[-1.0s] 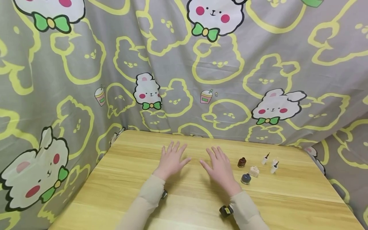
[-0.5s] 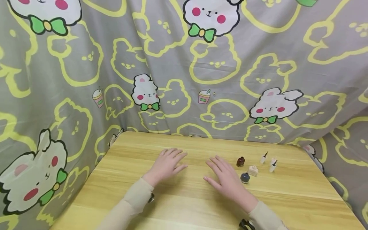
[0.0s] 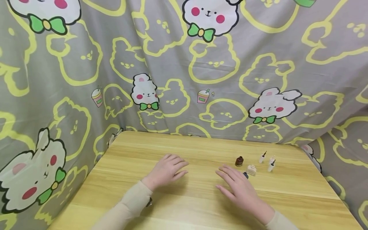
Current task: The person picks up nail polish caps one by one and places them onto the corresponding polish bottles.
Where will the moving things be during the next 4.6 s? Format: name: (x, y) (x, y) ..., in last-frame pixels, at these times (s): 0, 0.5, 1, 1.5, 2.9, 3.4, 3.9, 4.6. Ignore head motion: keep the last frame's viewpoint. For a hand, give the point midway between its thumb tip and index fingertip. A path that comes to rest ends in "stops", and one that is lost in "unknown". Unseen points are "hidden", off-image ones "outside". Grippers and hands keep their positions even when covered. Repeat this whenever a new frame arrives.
left hand: (188, 169) (197, 174) (210, 178) (222, 181) (242, 166) (243, 164) (244, 167) (247, 175)
right hand: (216, 180) (229, 182) (241, 182) (255, 180) (277, 168) (279, 167) (276, 165) (273, 166)

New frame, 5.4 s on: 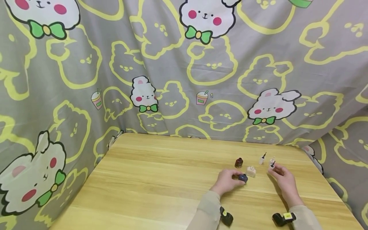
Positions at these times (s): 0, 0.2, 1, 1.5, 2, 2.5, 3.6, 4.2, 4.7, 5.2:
dark blue nail polish bottle: (243, 179) (243, 179) (244, 180) (242, 178) (237, 177) (229, 174) (216, 166) (215, 165) (214, 162) (214, 161)
white nail polish cap with dark brush: (271, 167) (271, 166) (272, 169) (273, 171) (272, 174) (268, 175) (243, 173) (231, 167) (229, 162) (228, 162)
left hand: (246, 181) (246, 181) (246, 182) (244, 181) (240, 179) (233, 177) (218, 169) (219, 168) (217, 164) (217, 164)
right hand: (273, 168) (273, 169) (273, 170) (273, 173) (271, 177) (268, 178) (242, 175) (231, 168) (229, 164) (228, 164)

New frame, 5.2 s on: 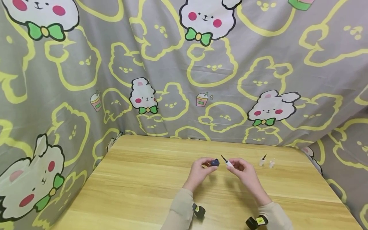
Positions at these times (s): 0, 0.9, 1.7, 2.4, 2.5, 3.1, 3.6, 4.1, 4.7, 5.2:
dark blue nail polish bottle: (214, 163) (216, 164) (217, 165) (221, 169) (222, 169) (222, 171) (223, 171) (219, 168) (217, 167) (216, 166)
white nail polish cap with dark brush: (229, 164) (235, 163) (235, 164) (233, 167) (233, 168) (232, 170) (232, 169) (226, 162) (221, 160) (220, 159)
left hand: (217, 166) (219, 166) (220, 167) (225, 171) (226, 172) (226, 174) (227, 174) (223, 169) (220, 168) (220, 167)
right hand: (229, 166) (234, 165) (234, 166) (232, 170) (231, 170) (230, 173) (230, 170) (231, 162) (225, 156) (221, 156)

